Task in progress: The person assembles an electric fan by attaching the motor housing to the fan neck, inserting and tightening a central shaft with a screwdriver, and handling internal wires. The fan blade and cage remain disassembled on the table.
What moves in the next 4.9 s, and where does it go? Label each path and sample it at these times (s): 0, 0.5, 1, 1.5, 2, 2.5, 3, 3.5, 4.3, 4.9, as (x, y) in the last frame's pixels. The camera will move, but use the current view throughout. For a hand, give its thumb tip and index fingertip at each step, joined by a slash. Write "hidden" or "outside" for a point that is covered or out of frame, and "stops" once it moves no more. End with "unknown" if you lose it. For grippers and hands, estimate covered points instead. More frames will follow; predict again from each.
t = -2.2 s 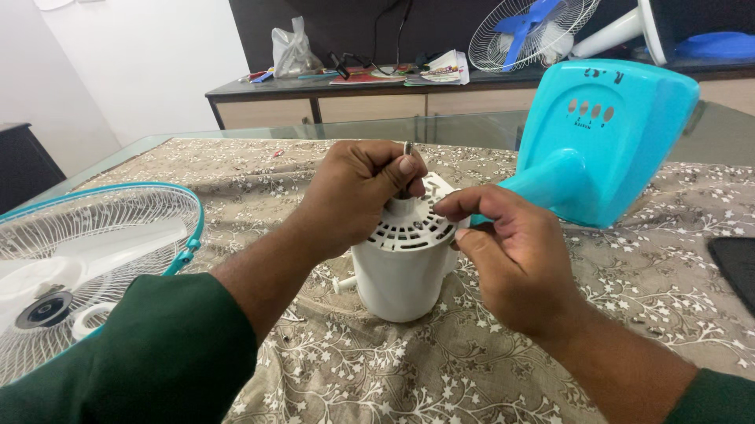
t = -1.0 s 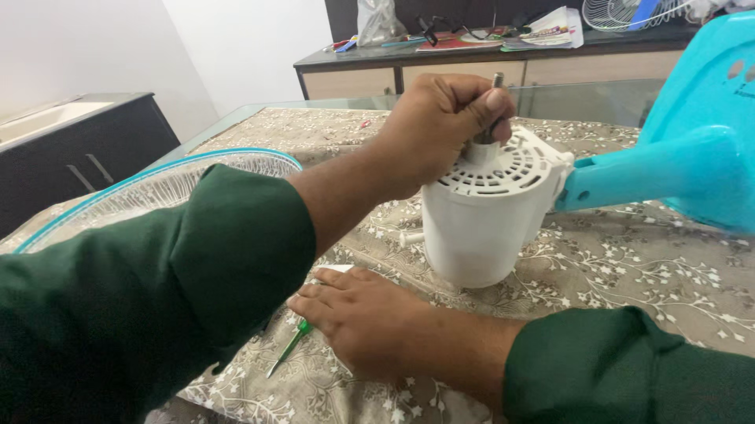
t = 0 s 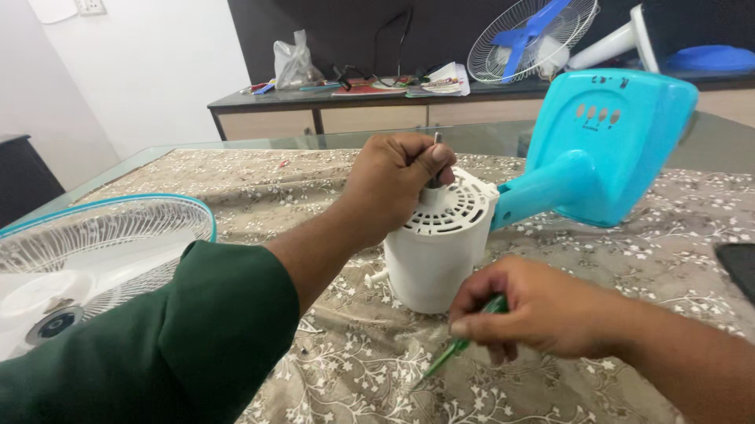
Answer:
green screwdriver: (462, 342) (556, 157) (477, 147) (472, 148) (466, 150) (460, 151) (461, 153) (452, 155) (467, 156) (465, 153)
right hand: (454, 336)/(457, 331) (575, 125)/(567, 132) (473, 124)/(494, 78) (466, 128)/(491, 85) (453, 131)/(465, 92) (444, 129)/(449, 99) (447, 124)/(452, 98) (446, 127)/(450, 105) (454, 132)/(481, 98) (453, 136)/(481, 99)

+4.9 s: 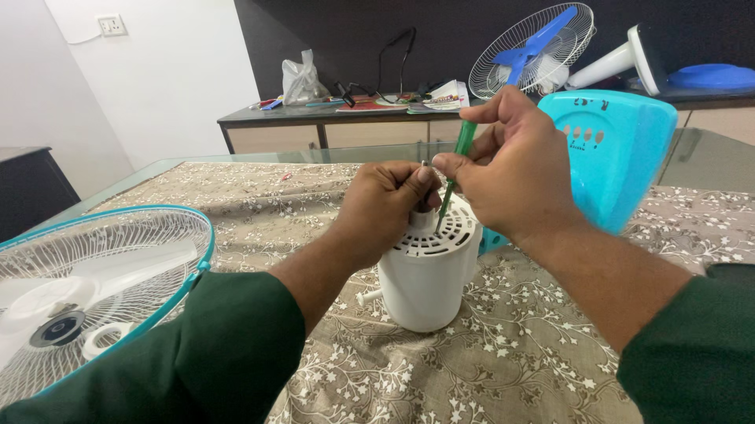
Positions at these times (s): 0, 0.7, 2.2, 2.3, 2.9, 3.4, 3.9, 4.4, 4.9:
fan body with white motor housing and turquoise stand: (426, 271) (429, 274) (435, 276) (437, 277) (434, 291) (434, 296) (436, 296) stops
green screwdriver: (453, 177) (452, 177) (506, 269) (502, 261) (507, 226) (512, 195) (467, 212) (472, 208) (479, 204)
left hand: (433, 170)/(438, 199) (434, 171)/(440, 202) (433, 168)/(443, 192) (436, 169)/(446, 188) (438, 174)/(445, 191) (437, 183)/(445, 210) (444, 187)/(447, 199) (444, 179)/(445, 180) (452, 231)/(462, 225)
right hand: (442, 161)/(468, 127) (432, 164)/(463, 129) (526, 206)/(500, 227) (517, 195)/(483, 222) (426, 177)/(406, 195) (485, 175)/(489, 200) (422, 221)/(427, 217) (438, 206)/(426, 214) (445, 207)/(438, 206)

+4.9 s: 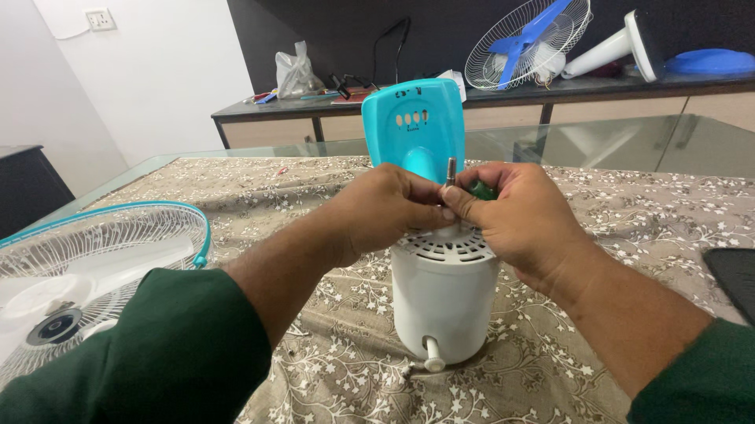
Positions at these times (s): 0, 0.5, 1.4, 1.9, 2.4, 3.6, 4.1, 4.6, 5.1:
fan body with white motor housing and turquoise stand: (445, 283) (447, 282) (446, 296) (448, 297) (448, 298) (447, 298) (449, 294) stops
green screwdriver: (483, 191) (490, 181) (516, 242) (524, 248) (524, 247) (521, 242) (525, 247) (527, 249) (581, 238)
left hand: (455, 218)/(465, 213) (452, 215)/(457, 212) (461, 224)/(460, 218) (462, 235)/(453, 222) (464, 240)/(465, 223) (465, 207)/(464, 219) (464, 196)/(468, 215) (466, 192)/(463, 217) (469, 191)/(469, 215)
right hand: (447, 194)/(440, 194) (449, 192)/(450, 188) (449, 286)/(485, 223) (457, 293)/(483, 225) (460, 299)/(487, 221) (465, 292)/(470, 215) (471, 281)/(482, 197) (482, 281)/(474, 211) (540, 230)/(542, 218)

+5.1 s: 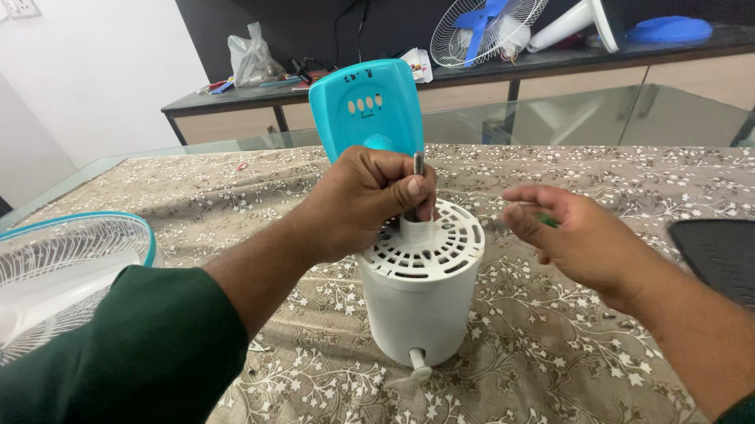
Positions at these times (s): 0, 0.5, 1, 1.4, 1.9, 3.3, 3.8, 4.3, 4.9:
green screwdriver: (546, 220) (594, 257) (592, 264) hidden hidden hidden hidden hidden (605, 265)
small metal screw: hidden hidden hidden (528, 224) (431, 252) hidden hidden hidden (425, 239)
left hand: (428, 182)/(430, 208) (425, 180)/(429, 205) (420, 179)/(424, 208) (429, 177)/(433, 205) (432, 179)/(432, 208) (430, 175)/(433, 203) (431, 176)/(432, 204) (431, 171)/(431, 203) (427, 164)/(428, 201)
right hand: (506, 216)/(507, 202) (600, 274)/(572, 234) (599, 314)/(609, 313) (530, 229)/(532, 231) (439, 256)/(423, 245) (463, 253)/(432, 245) (459, 249)/(431, 251) (463, 247)/(432, 246) (616, 279)/(620, 273)

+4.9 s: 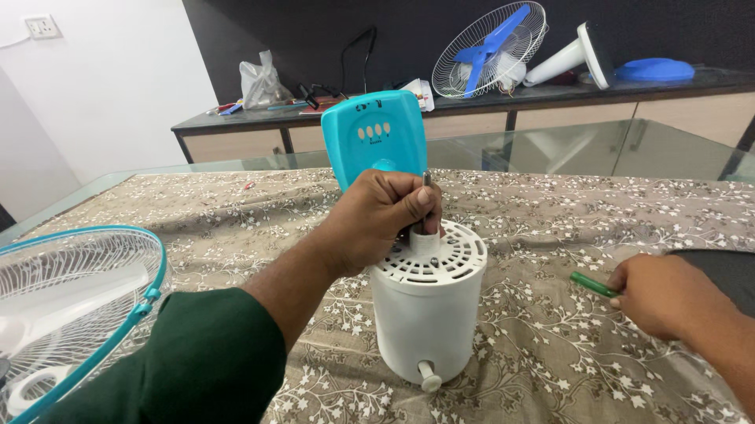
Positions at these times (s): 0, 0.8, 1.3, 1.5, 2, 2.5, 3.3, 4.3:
green screwdriver: (604, 290) (456, 186) (449, 188) (447, 188) (433, 193) (443, 191) (447, 194) (436, 196)
right hand: (616, 305)/(620, 298) (449, 196)/(460, 120) (439, 200)/(453, 118) (444, 173)/(437, 114) (436, 157)/(424, 127) (440, 140)/(439, 125) (431, 151)/(444, 130) (431, 170)/(438, 136)

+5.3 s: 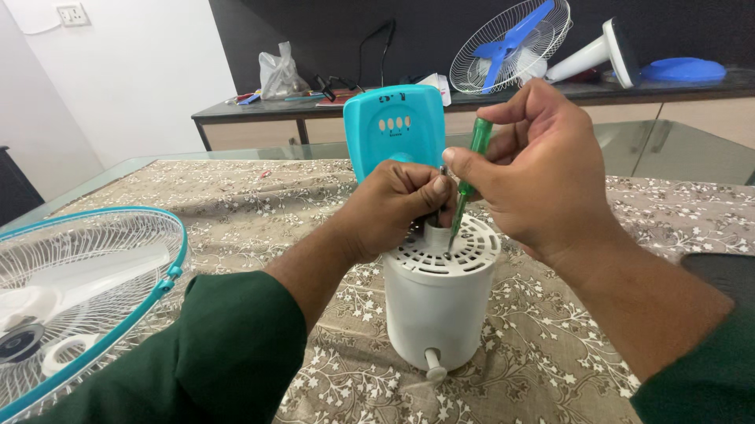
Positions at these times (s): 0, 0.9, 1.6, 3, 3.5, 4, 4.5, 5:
green screwdriver: (465, 186) (463, 186) (501, 172) (478, 170) (473, 169) (480, 170) (473, 174) (579, 216)
right hand: (451, 151)/(483, 122) (443, 156)/(487, 119) (504, 138)/(534, 110) (460, 159)/(492, 111) (472, 154)/(481, 108) (462, 164)/(499, 113) (456, 165)/(483, 112) (574, 198)/(595, 174)

